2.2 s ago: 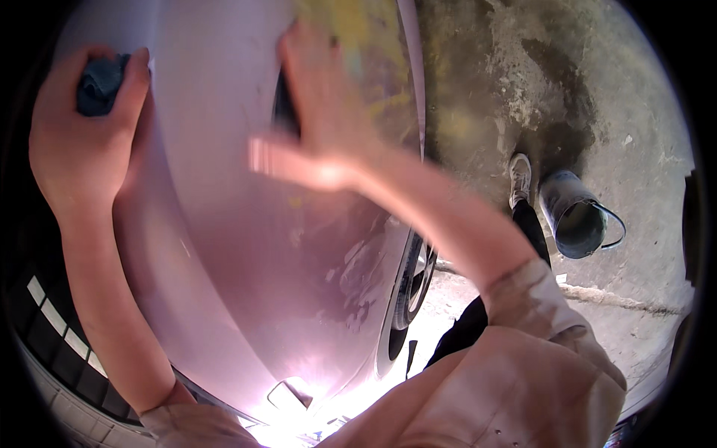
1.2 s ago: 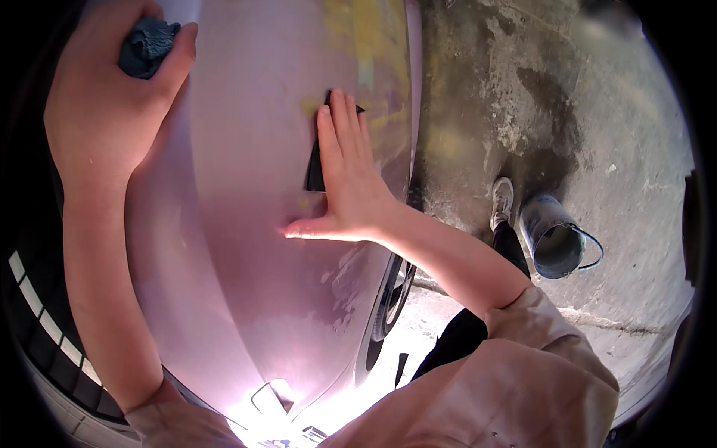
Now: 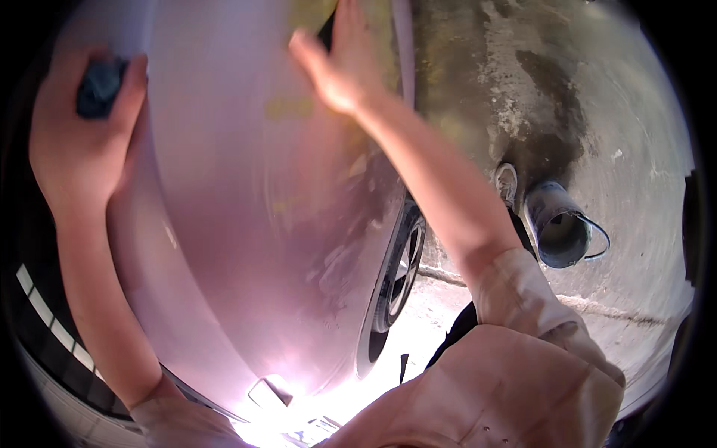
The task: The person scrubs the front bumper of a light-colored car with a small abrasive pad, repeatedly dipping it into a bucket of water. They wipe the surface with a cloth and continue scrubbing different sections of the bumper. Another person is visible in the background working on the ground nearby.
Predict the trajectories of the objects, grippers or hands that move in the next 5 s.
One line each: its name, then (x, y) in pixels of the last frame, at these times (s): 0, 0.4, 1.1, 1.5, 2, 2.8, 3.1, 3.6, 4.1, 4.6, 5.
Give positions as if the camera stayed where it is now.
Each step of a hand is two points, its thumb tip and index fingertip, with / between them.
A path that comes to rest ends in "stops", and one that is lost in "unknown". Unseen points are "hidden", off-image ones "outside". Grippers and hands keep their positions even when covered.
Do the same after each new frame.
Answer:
blue cloth: (100, 87) (91, 120) (115, 136) (118, 140) (121, 153) (105, 156) (108, 157) (105, 158) (107, 151) (128, 156) (202, 194)
black abrasive pad: (329, 30) (339, 53) (300, 123) (305, 130) (353, 27) (355, 0) (325, 103) (379, 89) (323, 183) (346, 153) (357, 147)
left hand: (130, 73)/(101, 68) (120, 101)/(95, 95) (145, 112)/(121, 108) (146, 118)/(119, 121) (148, 139)/(121, 145) (135, 142)/(107, 151) (135, 138)/(107, 148) (128, 140)/(104, 150) (126, 135)/(100, 145) (149, 142)/(121, 145) (192, 172)/(193, 165)
right hand: (255, 128)/(300, 39) (280, 110)/(331, 43) (270, 182)/(293, 91) (283, 176)/(303, 94) (306, 57)/(353, 19) (293, 40)/(340, 0) (305, 128)/(329, 70) (347, 97)/(383, 85) (298, 189)/(340, 133) (323, 177)/(352, 123) (336, 153)/(376, 115)

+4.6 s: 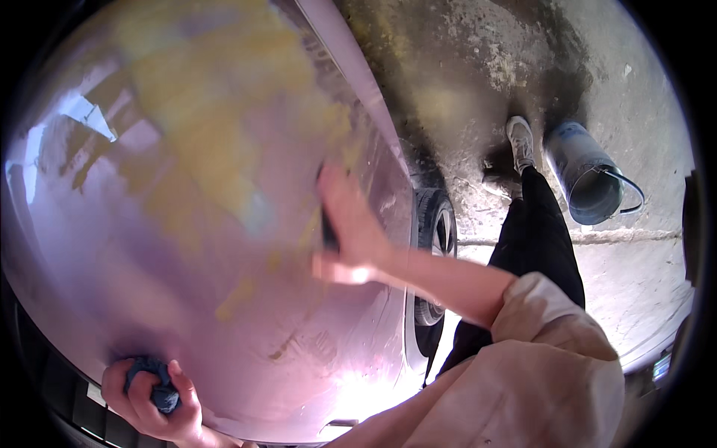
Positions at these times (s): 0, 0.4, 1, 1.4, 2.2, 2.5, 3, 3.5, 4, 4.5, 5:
blue cloth: (158, 386) (219, 372) (222, 358) (221, 360) (217, 359) (220, 360) (217, 355) (220, 354) stops
black abrasive pad: (329, 224) (339, 210) (325, 224) (328, 247) (335, 233) (331, 245) (346, 192) (307, 259) (337, 227) (337, 199) (310, 291)
left hand: (161, 366)/(148, 381) (201, 353)/(199, 363) (215, 335)/(205, 350) (219, 337)/(205, 349) (217, 338)/(203, 349) (218, 339)/(204, 349) (218, 334)/(202, 344) (220, 332)/(205, 341) (220, 332)/(204, 343) (224, 329)/(213, 335) (222, 330)/(210, 338)
right hand: (315, 259)/(323, 184) (319, 227)/(347, 161) (303, 241)/(331, 167) (311, 269)/(330, 185) (325, 247)/(338, 174) (325, 269)/(332, 193) (318, 247)/(332, 166) (300, 278)/(311, 200) (320, 264)/(333, 185) (317, 254)/(331, 174) (317, 331)/(297, 257)

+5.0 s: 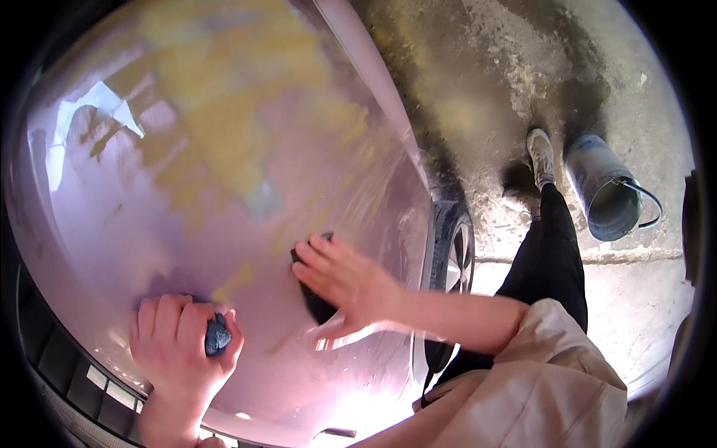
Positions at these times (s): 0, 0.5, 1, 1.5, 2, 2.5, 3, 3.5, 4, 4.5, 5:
blue cloth: (216, 335) (218, 337) (220, 336) (217, 337) (218, 336) (219, 333) (228, 322) (227, 323) (231, 323) (198, 303) (175, 280)
black abrasive pad: (316, 288) (345, 223) (314, 283) (344, 237) (328, 234) (298, 308) (347, 176) (325, 263) (328, 276) (262, 303) (338, 291)
left hand: (220, 315)/(206, 320) (223, 315)/(205, 320) (224, 316)/(206, 320) (223, 317)/(208, 320) (224, 316)/(209, 317) (226, 314)/(210, 318) (224, 305)/(210, 313) (227, 304)/(209, 314) (228, 306)/(212, 312) (199, 285)/(184, 288) (176, 263)/(161, 268)
right hand: (319, 330)/(304, 251) (319, 283)/(323, 201) (312, 306)/(319, 223) (327, 281)/(337, 197) (307, 293)/(317, 213) (296, 342)/(286, 260) (301, 242)/(332, 163) (302, 291)/(320, 215) (305, 289)/(324, 218) (262, 347)/(229, 278) (320, 292)/(342, 222)

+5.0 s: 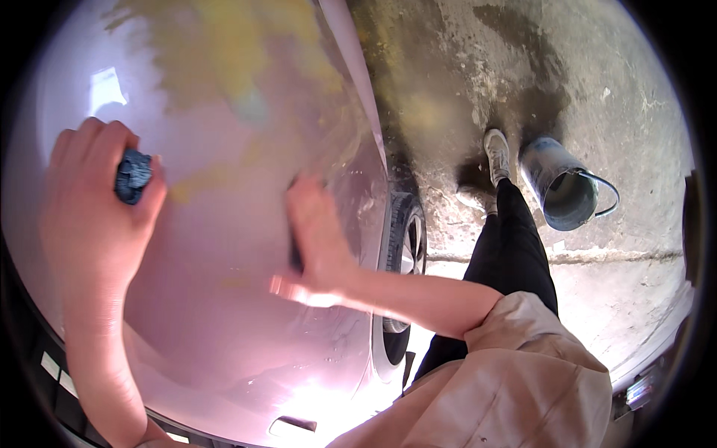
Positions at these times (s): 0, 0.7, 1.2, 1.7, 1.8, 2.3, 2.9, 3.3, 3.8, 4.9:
blue cloth: (132, 176) (111, 182) (114, 189) (145, 168) (150, 165) (157, 142) (130, 107) (251, 110) (529, 196) (555, 210)
black abrasive pad: (298, 241) (324, 195) (339, 177) (339, 159) (265, 262) (270, 261) (394, 165) (567, 181) hidden hidden
left hand: (138, 160)/(122, 155) (124, 164)/(108, 150) (131, 169)/(111, 159) (147, 159)/(130, 148) (145, 161)/(129, 152) (147, 143)/(132, 134) (127, 116)/(109, 88) (251, 126)/(234, 98) (540, 204)/(522, 190) (556, 196)/(544, 192)
right hand: (278, 241)/(308, 168) (303, 204)/(343, 155) (308, 206)/(343, 149) (302, 180)/(341, 134) (247, 280)/(262, 190) (254, 286)/(260, 201) (418, 167)/(410, 168) (559, 196)/(556, 197) (546, 188)/(529, 191) (558, 227)/(559, 222)

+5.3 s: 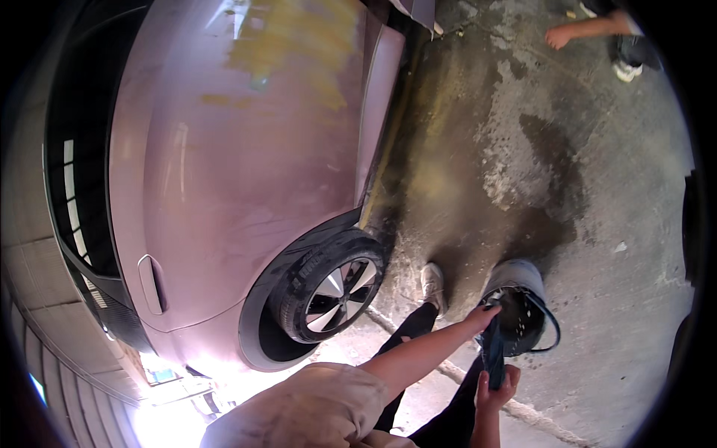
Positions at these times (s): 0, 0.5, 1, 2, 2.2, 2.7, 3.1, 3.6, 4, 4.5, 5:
blue cloth: (493, 347) (500, 351) (527, 391) (584, 431) (567, 430) hidden outside (512, 401) (514, 444) (502, 443) (504, 436)
left hand: (501, 306)/(498, 315) (522, 324)/(512, 313) (565, 392)/(570, 373) (563, 421)/(580, 385) outside/(584, 431) unknown
right hand: (484, 371)/(496, 371) (502, 370)/(539, 361) (511, 389)/(560, 367) unknown

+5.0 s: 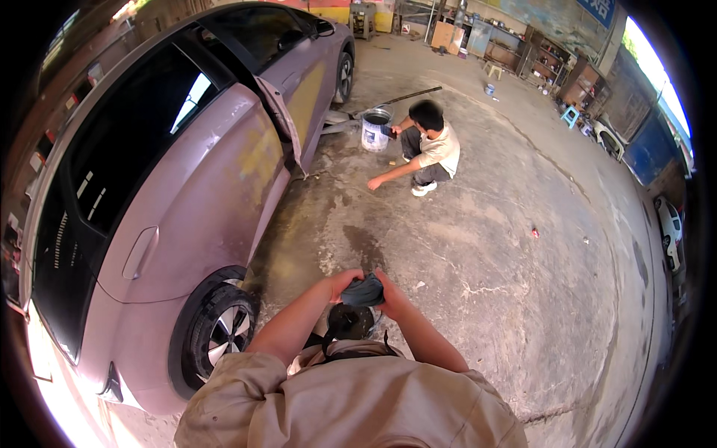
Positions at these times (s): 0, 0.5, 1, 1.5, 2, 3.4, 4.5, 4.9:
blue cloth: (362, 292) (359, 293) (360, 291) (360, 304) (358, 314) hidden (347, 311) (363, 315)
left hand: (363, 275)/(368, 283) (356, 269)/(375, 286) (359, 279)/(360, 273) (367, 299)/(367, 290) (349, 311)/(348, 315) (361, 357)/(360, 356) (355, 314)/(353, 313) (367, 309)/(362, 309)
right hand: (376, 274)/(365, 276) (353, 298)/(363, 294) (371, 278)/(374, 286) (364, 294)/(358, 296) (358, 310)/(362, 310) (347, 339)/(346, 341) (340, 329)/(346, 329) (379, 305)/(374, 313)

